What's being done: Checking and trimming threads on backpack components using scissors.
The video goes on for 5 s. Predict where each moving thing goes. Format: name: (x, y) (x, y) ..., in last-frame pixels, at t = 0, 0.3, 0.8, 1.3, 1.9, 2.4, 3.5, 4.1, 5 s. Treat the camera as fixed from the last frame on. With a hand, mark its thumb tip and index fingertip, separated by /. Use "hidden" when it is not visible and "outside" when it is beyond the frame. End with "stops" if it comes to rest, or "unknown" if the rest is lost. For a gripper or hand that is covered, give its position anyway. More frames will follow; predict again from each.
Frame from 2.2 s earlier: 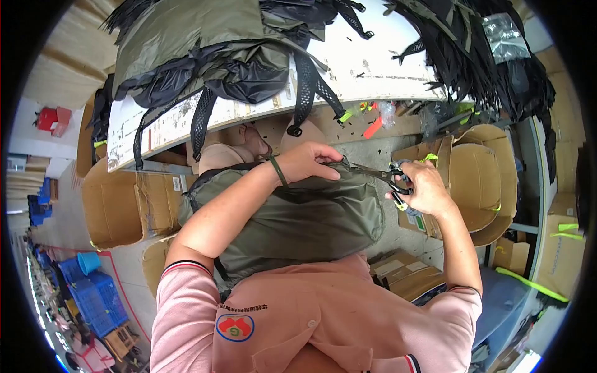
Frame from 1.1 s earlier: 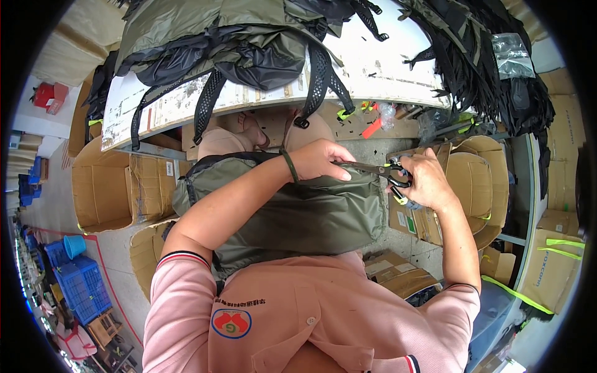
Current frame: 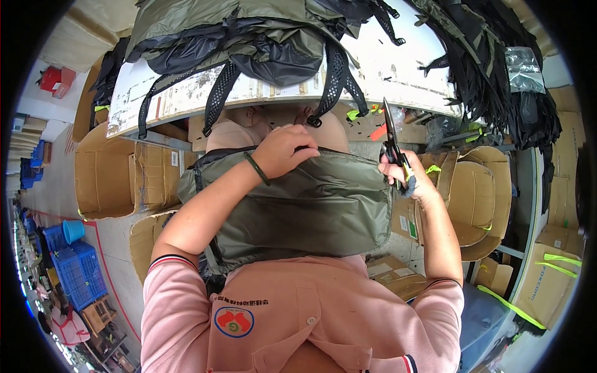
black-handled scissors: (393, 149) (394, 150) (384, 168) (358, 155) (360, 156) (355, 154) (370, 155) (389, 149) (246, 159)
olive-green backpack body: (294, 207) (290, 209) (284, 213) (279, 215) (280, 213) (280, 214) (275, 216) (281, 200) (237, 224)
left hand: (317, 155)/(313, 152) (311, 160)/(305, 161) (305, 177)/(307, 167) (303, 178)/(305, 167) (304, 176)/(304, 165) (305, 174)/(305, 161) (292, 165)/(288, 149) (224, 157)/(221, 153) (194, 163)/(200, 165)
right hand: (381, 169)/(385, 167) (383, 169)/(387, 168) (385, 183)/(392, 176) (373, 172)/(381, 147) (374, 173)/(380, 151) (365, 173)/(370, 150) (377, 165)/(376, 150) (392, 158)/(394, 149) (258, 179)/(270, 148)

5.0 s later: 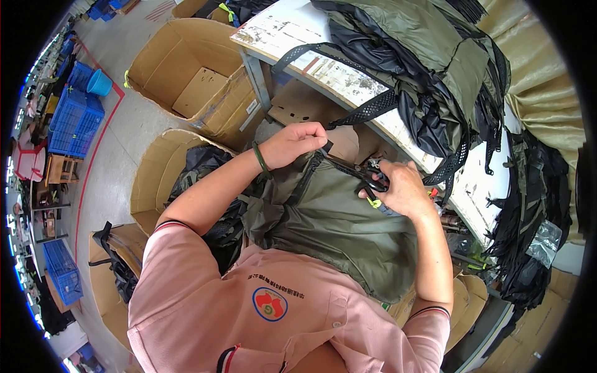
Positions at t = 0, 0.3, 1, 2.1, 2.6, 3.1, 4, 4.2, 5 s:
black-handled scissors: (363, 175) (353, 172) (358, 174) (343, 174) (466, 138) (483, 117) (397, 307) (424, 280) (449, 240)
olive-green backpack body: (331, 222) (329, 222) (332, 222) (339, 227) (266, 182) (220, 232) stops
olive-green backpack body: (429, 51) (429, 51) (429, 51) (429, 51) (429, 51) (429, 51) (357, 222) (353, 222) (347, 225)
left hand: (323, 142)/(324, 147) (322, 142)/(322, 147) (321, 141)/(320, 147) (305, 138)/(304, 146) (192, 197)/(195, 195) (188, 182)/(178, 165) (248, 225)/(266, 214) (273, 232)/(293, 211) (322, 162)/(322, 156)
right hand: (362, 198)/(385, 183) (352, 194)/(371, 177) (360, 195)/(375, 185) (346, 197)/(362, 180) (458, 139)/(473, 137) (477, 125)/(486, 120) (390, 318)/(396, 309) (408, 284)/(415, 281) (441, 243)/(447, 241)

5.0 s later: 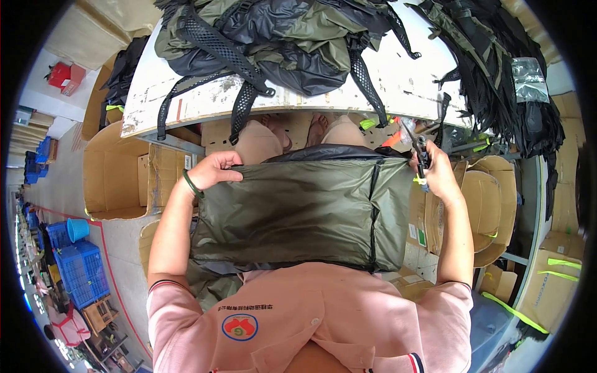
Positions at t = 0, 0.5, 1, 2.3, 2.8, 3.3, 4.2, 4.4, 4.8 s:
black-handled scissors: (420, 154) (412, 159) (406, 180) (392, 180) (386, 182) stops
olive-green backpack body: (303, 213) (306, 213) (313, 221) (308, 222) stops
left hand: (243, 178)/(241, 172) (340, 172)/(340, 157) (347, 199)/(368, 183) (351, 202)/(370, 190) stops
right hand: (413, 163)/(419, 155) (412, 169)/(414, 167) (414, 192)/(422, 183) (405, 194)/(415, 179) (401, 195)/(409, 181) (394, 199)/(404, 183) (403, 199)/(412, 182) (398, 199)/(407, 182) (398, 199)/(407, 184)

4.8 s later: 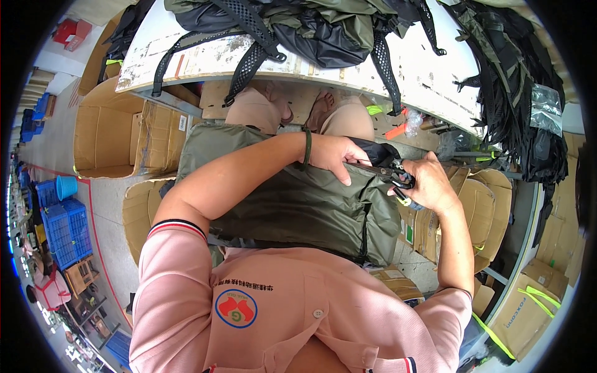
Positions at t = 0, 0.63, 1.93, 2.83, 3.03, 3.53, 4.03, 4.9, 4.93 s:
black-handled scissors: (387, 173) (383, 174) (384, 149) (307, 135) (307, 136) (302, 137) (294, 138) (322, 141) (318, 138)
olive-green backpack body: (297, 203) (296, 204) (278, 190) (266, 197) (265, 197) (265, 199) (264, 199) (255, 190) (254, 190)
left hand: (347, 187)/(370, 176) (345, 187)/(369, 176) (254, 149)/(256, 132) (255, 152)/(259, 125) (256, 151)/(259, 125) (258, 152)/(260, 125) (259, 152)/(261, 122) (212, 146)/(216, 130) (213, 148)/(217, 131)
right hand: (398, 192)/(409, 179) (391, 191)/(401, 178) (372, 165)/(390, 150) (312, 160)/(325, 137) (312, 160)/(329, 138) (305, 159)/(319, 137) (295, 161)/(314, 135) (308, 159)/(323, 148) (306, 158)/(321, 144)

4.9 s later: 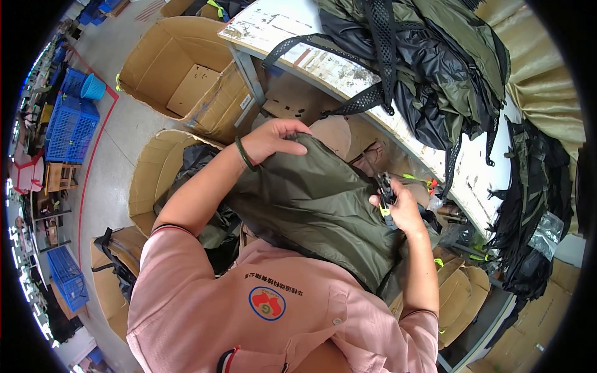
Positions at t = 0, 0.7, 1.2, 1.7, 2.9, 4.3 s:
black-handled scissors: (384, 189) (362, 181) (368, 187) (369, 186) (373, 185) (367, 177)
olive-green backpack body: (315, 205) (314, 213) (317, 217) (318, 220) (322, 224) (344, 232)
left hand: (303, 151)/(313, 138) (314, 170)/(326, 155) (321, 179)/(334, 162) (326, 187)/(340, 172) (332, 191)/(348, 176) (347, 198)/(359, 174)
right hand: (369, 200)/(383, 194) (349, 200)/(370, 188) (359, 208)/(380, 191) (367, 213)/(386, 196) (373, 212)/(390, 190) (352, 197)/(364, 179)

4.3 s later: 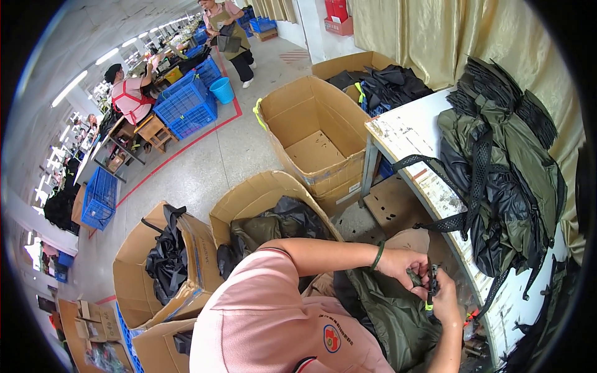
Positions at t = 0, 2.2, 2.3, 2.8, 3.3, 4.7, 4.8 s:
black-handled scissors: (432, 281) outside outside outside (454, 359) (454, 353) (454, 353)
olive-green backpack body: (396, 317) (402, 289) (391, 291) (409, 315) (413, 322) (408, 321) (408, 321)
left hand: (411, 292)/(426, 277) (389, 215)/(387, 210) (364, 235)/(362, 229) (461, 318)/(466, 313) (447, 331)/(448, 331) (442, 334)/(446, 338) (442, 335)/(446, 338)
right hand: (415, 292)/(429, 282) (449, 371)/(455, 372) (415, 370)/outside outside (441, 370)/(455, 371) (444, 368)/(459, 367) (444, 367)/(459, 367)

